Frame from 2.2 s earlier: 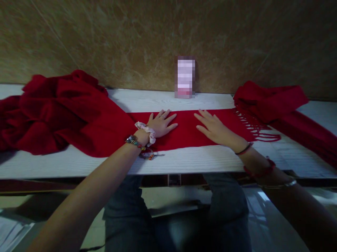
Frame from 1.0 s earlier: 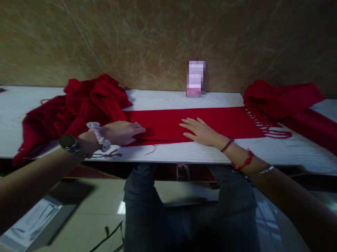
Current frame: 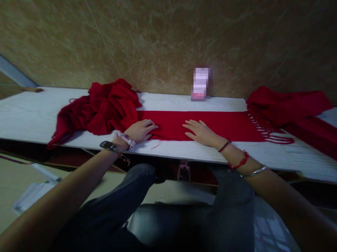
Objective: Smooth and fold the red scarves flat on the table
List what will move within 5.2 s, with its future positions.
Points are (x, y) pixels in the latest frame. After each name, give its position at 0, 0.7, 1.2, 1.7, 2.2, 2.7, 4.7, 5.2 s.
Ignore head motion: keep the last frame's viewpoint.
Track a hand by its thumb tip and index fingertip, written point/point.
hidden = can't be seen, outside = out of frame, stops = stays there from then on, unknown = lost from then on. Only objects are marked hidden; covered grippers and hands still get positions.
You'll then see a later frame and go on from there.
red fringed scarf: (176, 125) (166, 126) (168, 125) (167, 126) (167, 125) (167, 125) stops
left hand: (151, 134)/(158, 129) (144, 137)/(150, 131) (149, 135)/(156, 131) (146, 136)/(153, 129) (138, 135)/(144, 126) (144, 135)/(149, 127) (148, 138)/(156, 134) (146, 140)/(155, 136)
right hand: (185, 134)/(182, 126) (178, 141)/(170, 136) (181, 137)/(170, 135) (180, 138)/(172, 135) (180, 136)/(174, 134) (179, 137)/(172, 134) (179, 141)/(176, 143) (179, 140)/(178, 144)

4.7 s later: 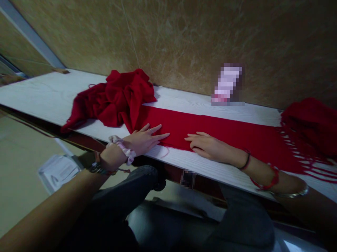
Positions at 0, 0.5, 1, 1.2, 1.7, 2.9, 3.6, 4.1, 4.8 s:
right hand: (192, 149)/(188, 150) (192, 149)/(190, 153) (192, 149)/(190, 154) (192, 150)/(191, 155) (190, 144)/(187, 132) (252, 144)/(248, 133) (190, 126)/(188, 116) (257, 127)/(259, 122) (193, 130)/(192, 120)

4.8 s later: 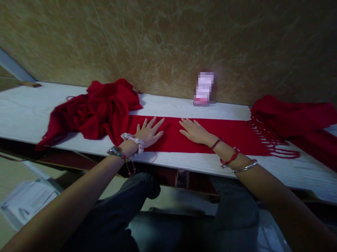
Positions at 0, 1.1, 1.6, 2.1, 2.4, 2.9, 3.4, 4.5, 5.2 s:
left hand: (164, 131)/(163, 120) (150, 122)/(150, 116) unknown
right hand: (180, 132)/(179, 123) (163, 125)/(161, 116) (185, 126)/(185, 118) (237, 124)/(238, 120) (192, 121)/(193, 111) (189, 131)/(187, 122) (237, 128)/(237, 122) (253, 138)/(252, 141) (264, 147)/(261, 151)

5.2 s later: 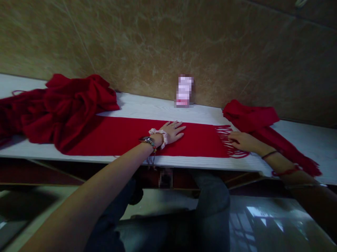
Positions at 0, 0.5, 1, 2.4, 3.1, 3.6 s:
red fringed scarf: (134, 137) (134, 137) (134, 137) (134, 137) (143, 138) (150, 134)
left hand: (183, 134)/(184, 128) (183, 134)/(185, 127) (182, 134)/(184, 128) (183, 134)/(185, 127) (170, 124)/(168, 124) (172, 118)/(172, 117)
right hand: (232, 142)/(230, 145) (221, 146)/(219, 149) (232, 142)/(226, 138) (190, 137)/(186, 130) (177, 151)/(174, 150) (184, 142)/(179, 140)

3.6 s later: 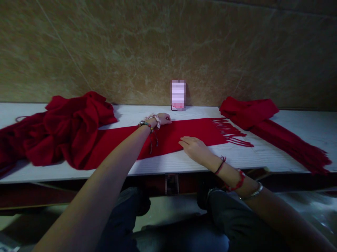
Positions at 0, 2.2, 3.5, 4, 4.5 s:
red fringed scarf: (150, 141) (173, 138) (164, 130) (171, 127) (161, 133)
left hand: (170, 122)/(170, 122) (199, 119)/(198, 113) (166, 145)/(177, 141) (165, 133)/(173, 131) (163, 151)/(176, 145)
right hand: (183, 146)/(179, 144) (218, 138)/(211, 135) (212, 141)/(204, 138) (211, 133)/(204, 128) (212, 142)/(204, 140)

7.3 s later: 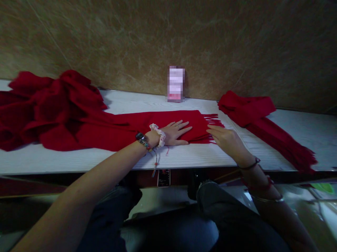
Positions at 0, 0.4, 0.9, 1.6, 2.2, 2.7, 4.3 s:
red fringed scarf: (150, 125) (150, 124) (149, 126) (148, 127) (144, 127) (144, 127) (154, 128)
left hand: (188, 144)/(191, 128) (189, 145)/(195, 131) (190, 143)/(193, 129) (190, 150)/(197, 142) (185, 132)/(178, 119) (185, 132)/(179, 119) (145, 130)/(146, 123)
right hand: (212, 134)/(204, 132) (214, 138)/(203, 136) (209, 136)/(206, 136) (220, 137)/(211, 139) (185, 124)/(184, 116) (197, 119)/(197, 112) (168, 129)/(166, 119)

